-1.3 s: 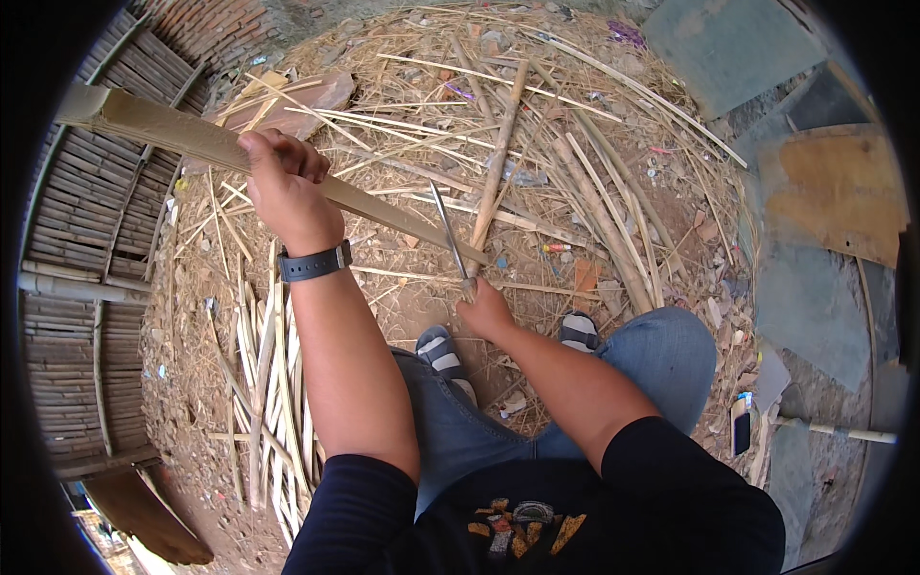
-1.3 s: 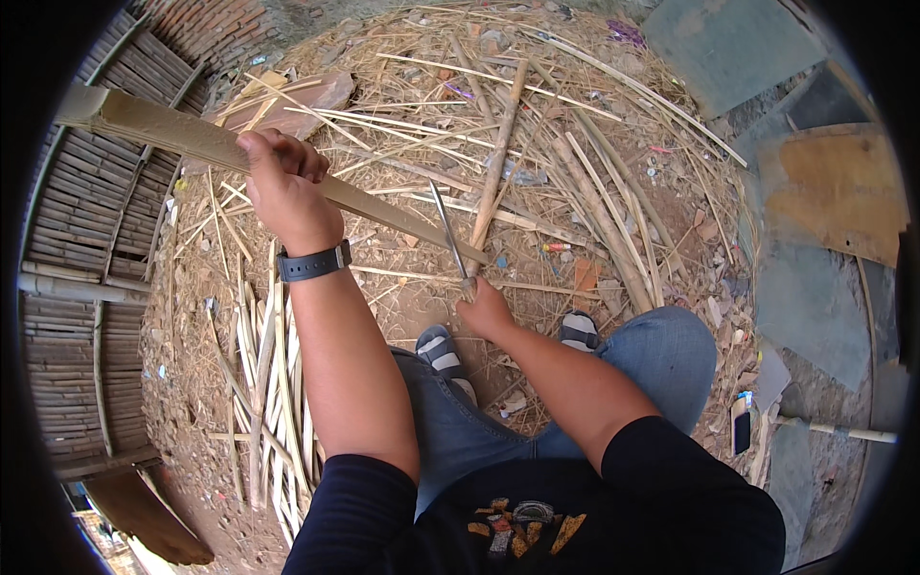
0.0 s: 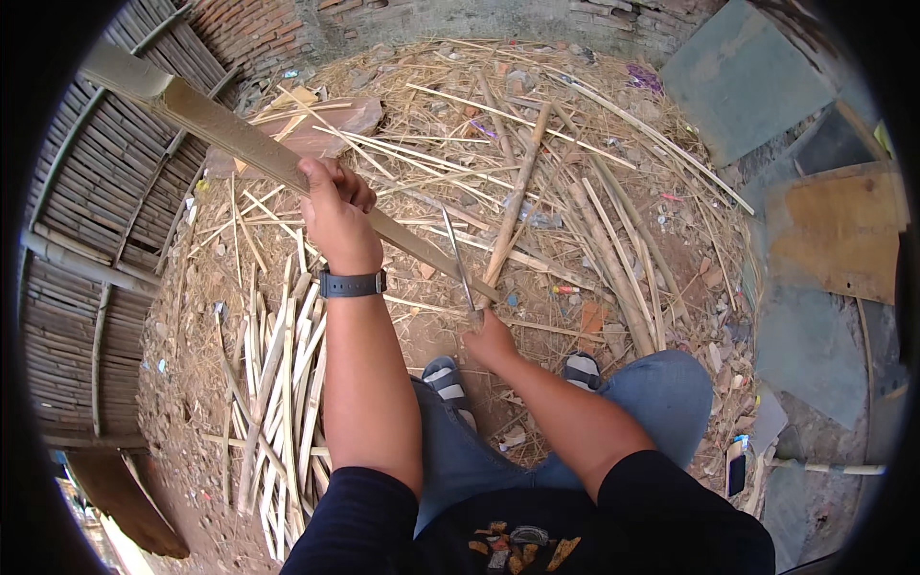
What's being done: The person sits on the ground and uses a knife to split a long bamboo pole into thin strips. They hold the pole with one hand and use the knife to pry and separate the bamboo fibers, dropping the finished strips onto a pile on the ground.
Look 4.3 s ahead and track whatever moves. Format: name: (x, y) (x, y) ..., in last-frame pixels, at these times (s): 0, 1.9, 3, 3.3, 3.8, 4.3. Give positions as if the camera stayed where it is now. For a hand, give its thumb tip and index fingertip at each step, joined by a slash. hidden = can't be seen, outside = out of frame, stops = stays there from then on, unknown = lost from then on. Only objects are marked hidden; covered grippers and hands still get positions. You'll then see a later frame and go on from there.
long split bamboo pole: (287, 168) hidden (297, 161) (294, 161) (303, 155) (297, 163)
long steel knife: (461, 272) (456, 267) (472, 277) (475, 281) (478, 281) (460, 268)

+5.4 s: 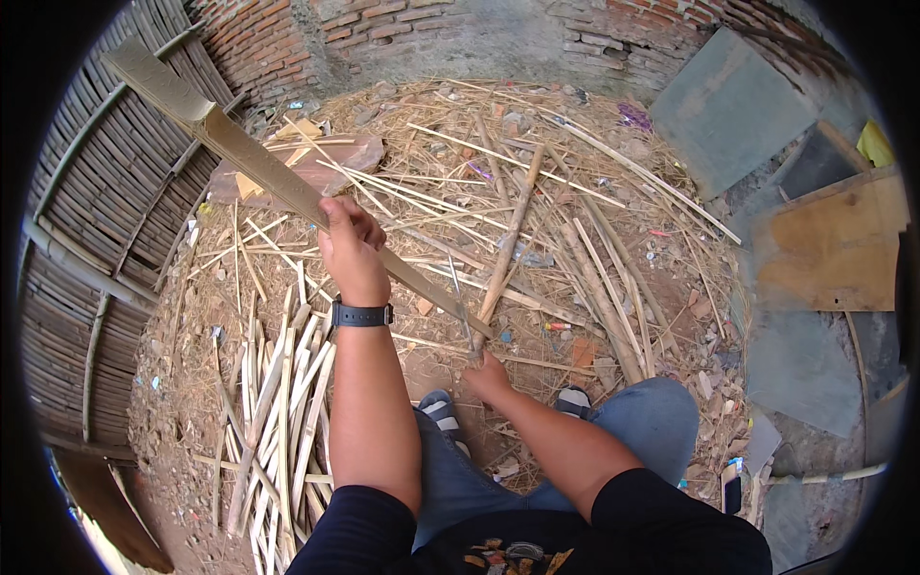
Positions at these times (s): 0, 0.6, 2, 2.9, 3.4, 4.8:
long split bamboo pole: (309, 203) hidden (314, 199) (333, 199) (340, 198) (331, 199)

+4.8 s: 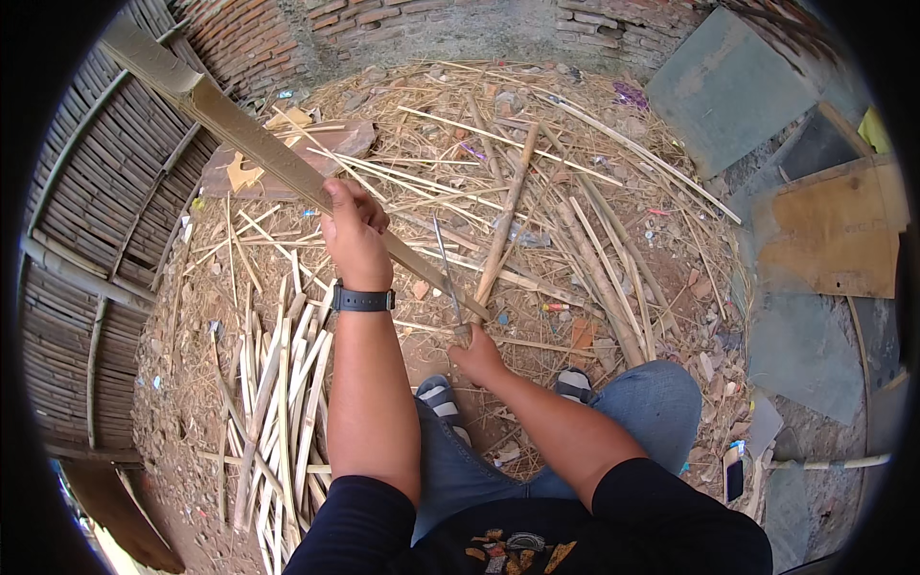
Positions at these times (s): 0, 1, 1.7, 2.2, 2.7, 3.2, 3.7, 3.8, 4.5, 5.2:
left hand: (321, 181)/(357, 195) (321, 182)/(353, 199) (323, 180)/(356, 196) (331, 177)/(356, 198) (331, 177)/(357, 195) (334, 175)/(355, 199) (336, 174)/(356, 200) (336, 174)/(358, 197) (343, 174)/(365, 192) (332, 181)/(357, 198)

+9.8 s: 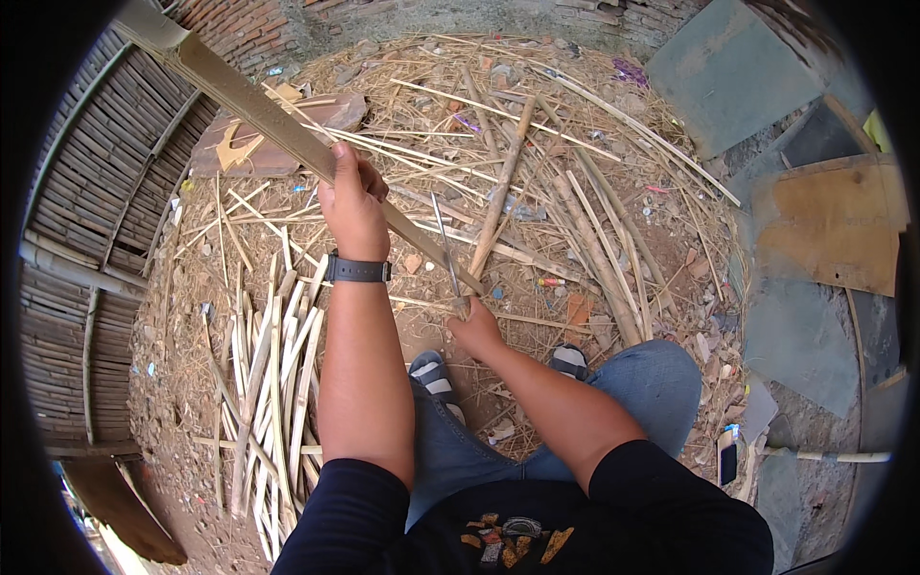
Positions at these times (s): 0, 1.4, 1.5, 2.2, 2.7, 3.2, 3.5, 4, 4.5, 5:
long steel knife: (448, 256) (455, 259) (457, 259) (457, 261) (459, 261) stops
left hand: (339, 141)/(357, 168) (340, 147)/(362, 169) (342, 146)/(366, 168) (342, 144)/(365, 164) (343, 143)/(366, 166) (343, 142)/(365, 167) (344, 143)/(364, 165) (352, 140)/(368, 166) (358, 141)/(374, 165) (350, 143)/(371, 166)
right hand: (450, 319)/(463, 303) (450, 322)/(462, 309) (451, 323)/(463, 311) (454, 322)/(464, 309) (456, 323)/(466, 308) (455, 325)/(465, 313) (457, 325)/(465, 311) (460, 323)/(469, 308) (459, 327)/(470, 323) (455, 324)/(469, 308)

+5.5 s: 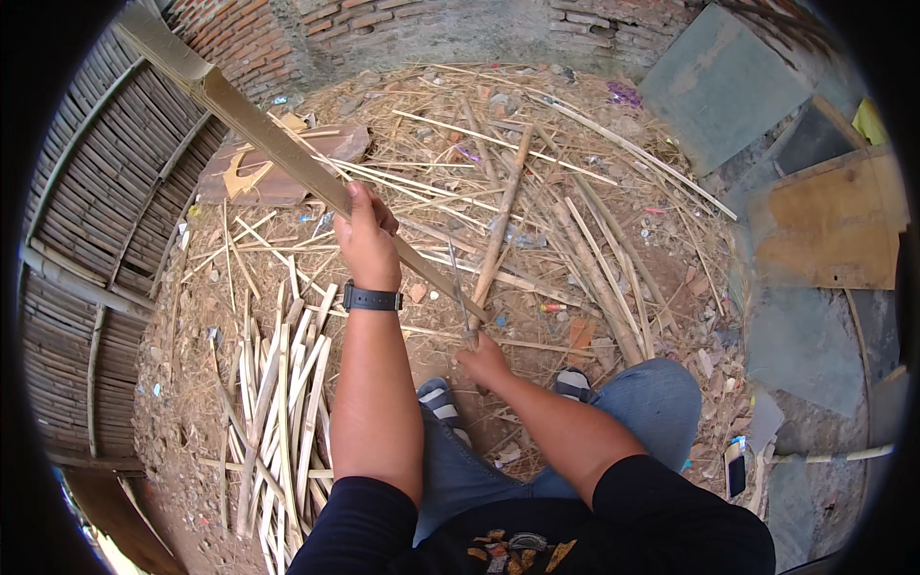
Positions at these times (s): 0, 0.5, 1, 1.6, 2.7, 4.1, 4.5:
long steel knife: (460, 295) (460, 291) (459, 293) (462, 294) (462, 294) (452, 286) (445, 284)

